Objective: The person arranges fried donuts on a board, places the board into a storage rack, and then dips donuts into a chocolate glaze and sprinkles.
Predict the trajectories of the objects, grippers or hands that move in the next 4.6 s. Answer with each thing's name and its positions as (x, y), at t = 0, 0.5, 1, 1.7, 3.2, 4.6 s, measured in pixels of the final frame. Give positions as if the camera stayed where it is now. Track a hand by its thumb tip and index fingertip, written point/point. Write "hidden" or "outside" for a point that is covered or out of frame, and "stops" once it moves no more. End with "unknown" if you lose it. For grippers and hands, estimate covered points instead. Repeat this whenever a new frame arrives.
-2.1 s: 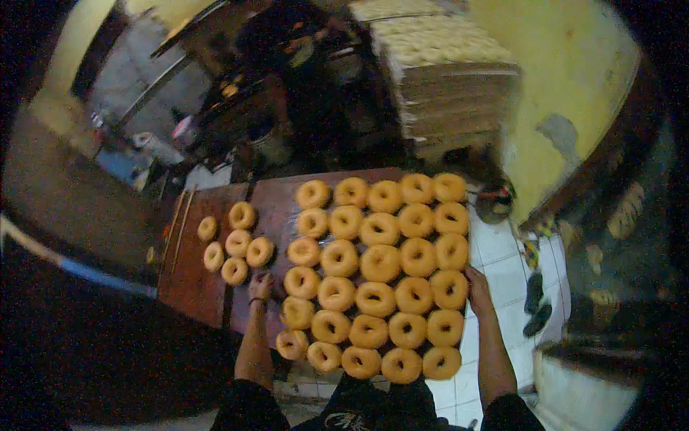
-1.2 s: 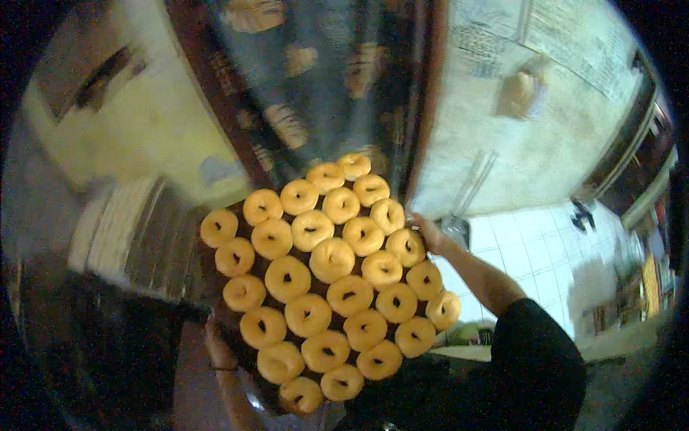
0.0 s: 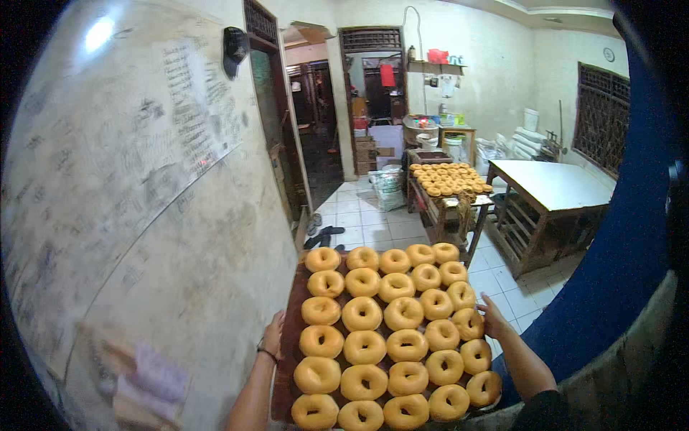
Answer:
wooden board full of donuts: (385, 336) (387, 326) (380, 330) (366, 300) (355, 285) (419, 259)
left hand: (275, 310)/(284, 313) (301, 268)/(311, 278) (324, 257)/(335, 263) (315, 243)/(333, 248) (387, 231)/(399, 235) (429, 222)/(436, 226)
right hand: (481, 293)/(467, 306) (493, 321)/(480, 323) (474, 358)/(465, 358) (451, 346)/(457, 335) (303, 348)/(330, 352) (364, 329)/(373, 336)

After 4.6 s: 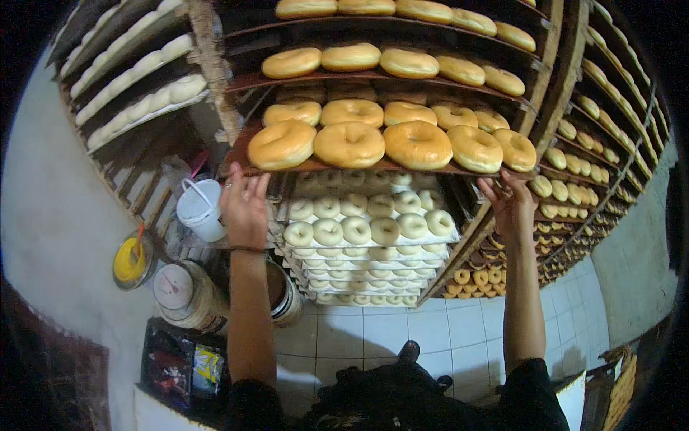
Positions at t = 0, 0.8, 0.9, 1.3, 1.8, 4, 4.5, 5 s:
wooden board full of donuts: (382, 135) (385, 118) (385, 118) (385, 118) (385, 118) hidden hidden hidden
left hand: (230, 169)/(237, 163) (253, 140)/(271, 140) (263, 196)/(278, 191) (347, 368)/(342, 370) (496, 318)/(495, 317) (567, 179)/(566, 177) (534, 154)/(529, 153) (531, 156)/(529, 159)
right hand: (505, 173)/(499, 170) (472, 152)/(461, 145) (453, 210)/(444, 201) (464, 400)/(460, 400) (554, 340)/(552, 338) (596, 202)/(595, 202) (544, 153)/(542, 152) (511, 135)/(511, 136)

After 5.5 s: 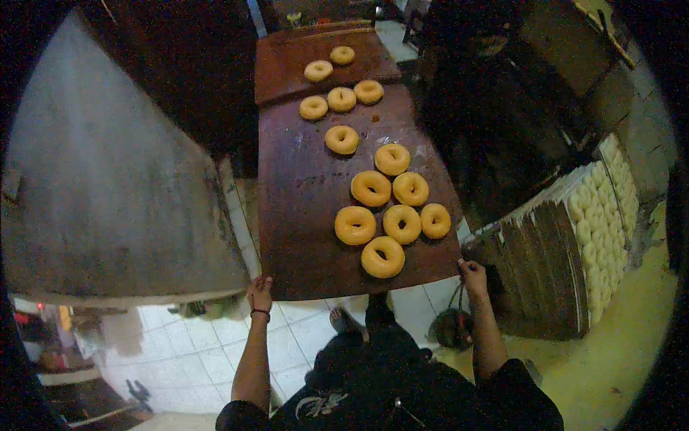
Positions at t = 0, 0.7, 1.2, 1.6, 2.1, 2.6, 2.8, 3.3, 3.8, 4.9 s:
dark red wooden board: (353, 194) (359, 167) stops
fried donut: (354, 225) (360, 186) (284, 250) (274, 270) (267, 285) stops
fried donut: (383, 258) (383, 258) (317, 258) (307, 270) (302, 277) (302, 279) (302, 286) stops
fried donut: (370, 189) (370, 189) (370, 189) (370, 189) (348, 253) (343, 280) (344, 279) (339, 280) (343, 287) (343, 287)
fried donut: (402, 223) (402, 223) (402, 223) (402, 223) (402, 223) (402, 230) (395, 241) (381, 279) (374, 278) (383, 284)
fried donut: (435, 221) (435, 221) (435, 221) (435, 221) (435, 221) (435, 221) (435, 221) (434, 240) (414, 279) (414, 279)
fried donut: (410, 189) (410, 189) (410, 189) (410, 189) (410, 189) (410, 189) (410, 189) (410, 189) (410, 197) (447, 278)
fried donut: (342, 139) (342, 139) (342, 139) (342, 139) (342, 139) (342, 139) (342, 139) (342, 139) (342, 139) (299, 222)
left hand: (270, 275)/(264, 272) (351, 204)/(354, 165) (287, 278)/(272, 227) (280, 285)/(265, 244) (301, 299)/(291, 260) (318, 301)/(322, 260) (340, 306)/(349, 263) (362, 307)/(367, 267) (393, 306)/(391, 266) (298, 244)/(292, 204)
right hand: (459, 261)/(461, 270) (425, 225)/(438, 216) (326, 283)/(326, 234) (328, 268)/(332, 224) (342, 276)/(352, 248) (378, 258)/(396, 237) (387, 267)/(400, 245) (428, 246)/(437, 222) (420, 205)/(429, 186) (403, 248)/(417, 229)

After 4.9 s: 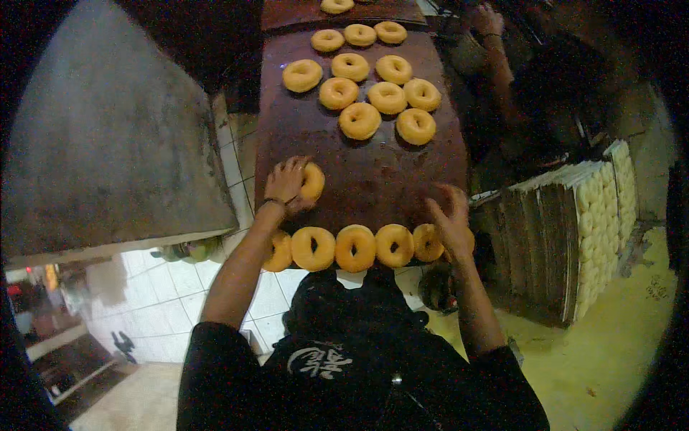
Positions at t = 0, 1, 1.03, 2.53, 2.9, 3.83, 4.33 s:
fried donut: (307, 180) (258, 200) (258, 202) (273, 215) stops
fried donut: (388, 98) (388, 98) (388, 98) (390, 105) (390, 206) stops
fried donut: (422, 95) (422, 95) (422, 95) (422, 95) (429, 91) (423, 204) (423, 204)
fried donut: hidden hidden hidden hidden hidden (424, 137) (451, 183)
left hand: (308, 202)/(302, 158) (247, 217)/(255, 205) (247, 220)/(257, 212) (296, 285)/(318, 273) (297, 293)/(314, 283) (313, 265)/(311, 255) (342, 278)/(334, 267)
right hand: (425, 205)/(438, 186) (355, 196)/(367, 178) (382, 209)/(394, 194) (391, 139)/(397, 104) (434, 95)/(440, 78) (459, 178)/(464, 175) (449, 180)/(455, 164)

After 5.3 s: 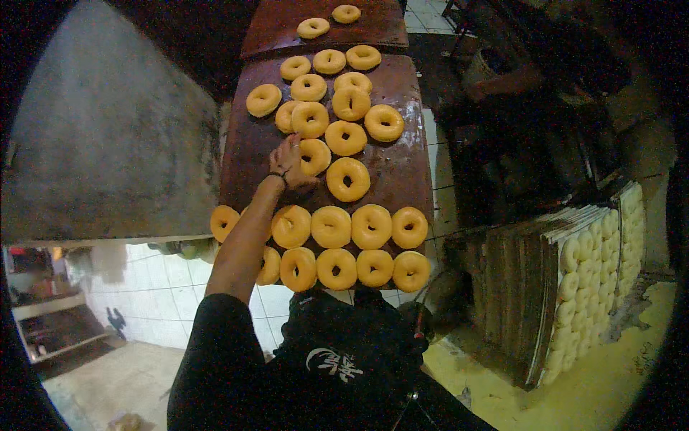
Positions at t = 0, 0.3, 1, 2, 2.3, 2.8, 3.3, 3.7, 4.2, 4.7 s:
fried donut: (311, 157) (260, 162) (246, 179) (236, 184) stops
fried donut: (348, 179) (348, 179) (270, 177) (267, 183) stops
fried donut: (310, 120) (310, 120) (310, 120) (302, 161) (313, 168) (299, 184) stops
fried donut: (346, 138) (346, 138) (346, 138) (346, 138) (346, 138) (346, 138) (340, 145) (360, 171) (339, 187) (339, 187)
fried donut: (383, 123) (383, 123) (383, 123) (383, 123) (383, 123) (383, 123) (383, 123) (383, 123) (377, 171) (382, 189)
left hand: (312, 180)/(298, 131) (277, 180)/(256, 145) (233, 175)/(232, 170) (297, 159)/(287, 142) (329, 164)/(314, 145) (316, 190)/(304, 163) (210, 322)/(208, 322) (259, 354)/(260, 350) (230, 348)/(230, 345) (338, 130)/(328, 114)
right hand: (421, 333)/(409, 332) (488, 294)/(500, 282) (304, 160)/(331, 153) (399, 224)/(410, 203) (452, 327)/(458, 321) (458, 273)/(475, 265) (356, 158)/(360, 138) (374, 172)/(376, 163) (386, 137)/(394, 130) (462, 213)/(463, 209)

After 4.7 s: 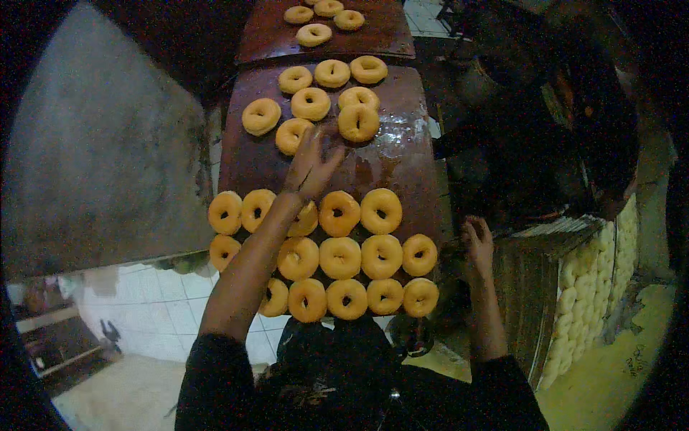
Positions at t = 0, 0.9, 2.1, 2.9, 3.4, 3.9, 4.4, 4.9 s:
fried donut: (358, 123) (409, 212) (413, 206) stops
fried donut: (261, 116) (261, 116) (261, 116) (249, 123) (212, 164) (208, 174) stops
fried donut: (294, 136) (294, 136) (294, 136) (294, 136) (294, 136) (294, 136) (253, 177) (265, 181)
fried donut: (311, 103) (311, 103) (311, 103) (311, 103) (311, 103) (311, 103) (295, 111) (297, 174)
left hand: (325, 150)/(312, 131) (411, 194)/(402, 173) (200, 241)/(204, 230) (265, 123)/(275, 98) (225, 159)/(238, 140) (238, 125)/(253, 110) (296, 112)/(317, 96) (307, 157)/(323, 144)
right hand: (461, 224)/(461, 218) (451, 303)/(451, 299) (347, 332)/(369, 323) (280, 368)/(293, 368) (228, 350)/(234, 350) (260, 173)/(278, 176) (249, 181)/(270, 168) (196, 296)/(207, 303)

